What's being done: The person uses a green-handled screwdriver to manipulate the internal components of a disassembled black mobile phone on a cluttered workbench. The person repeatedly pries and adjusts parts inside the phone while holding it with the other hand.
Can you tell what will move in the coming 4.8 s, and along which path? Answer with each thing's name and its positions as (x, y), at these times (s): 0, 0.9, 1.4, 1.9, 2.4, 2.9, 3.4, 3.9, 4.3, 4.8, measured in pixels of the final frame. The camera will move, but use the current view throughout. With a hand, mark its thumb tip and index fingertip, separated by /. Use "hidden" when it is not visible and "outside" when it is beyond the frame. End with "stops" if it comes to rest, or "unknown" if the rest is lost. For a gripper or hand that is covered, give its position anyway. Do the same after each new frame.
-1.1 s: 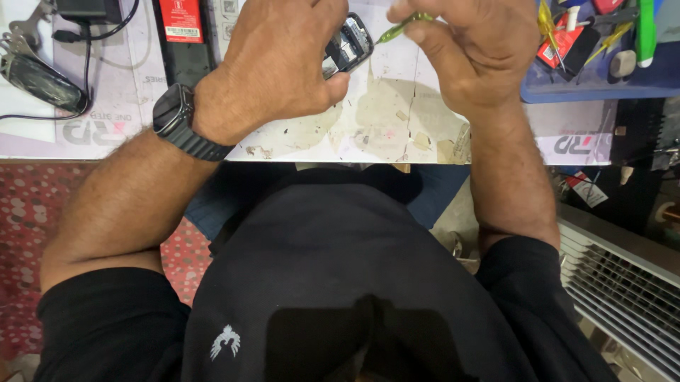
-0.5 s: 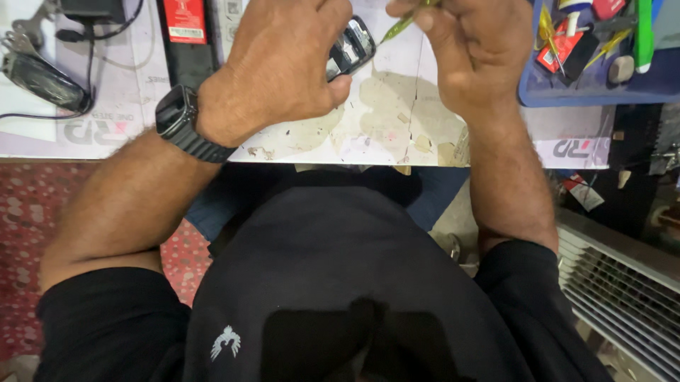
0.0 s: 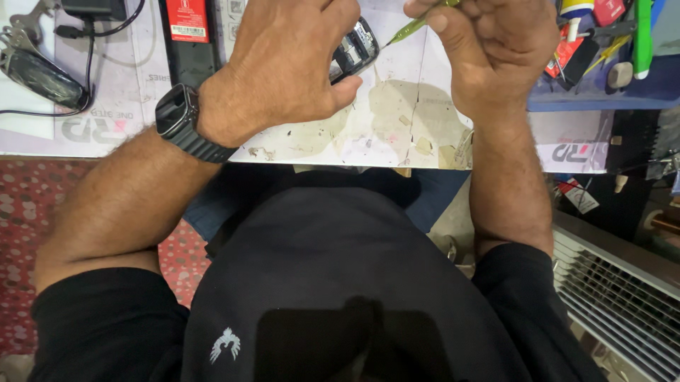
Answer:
disassembled black mobile phone: (352, 51) (354, 45) (353, 35) (373, 15) (375, 24) (370, 25) (370, 28) (367, 32) (364, 25) (362, 31)
green-handled screwdriver: (416, 23) (423, 16) (426, 18) (405, 33) (406, 43) (392, 58) (387, 64) (380, 67) (383, 55) (384, 59)
left hand: (350, 78)/(342, 26) (353, 63)/(346, 27) (359, 63)/outside (391, 25)/outside outside outside outside outside outside outside
right hand: (432, 5)/outside (403, 27)/(413, 10) (376, 68)/(385, 16) (362, 60)/(362, 29) (375, 34)/(386, 20) (369, 44)/(380, 22) (366, 47)/(376, 21) (362, 51)/(378, 24) (358, 44)/(370, 25) (359, 48)/(371, 30)

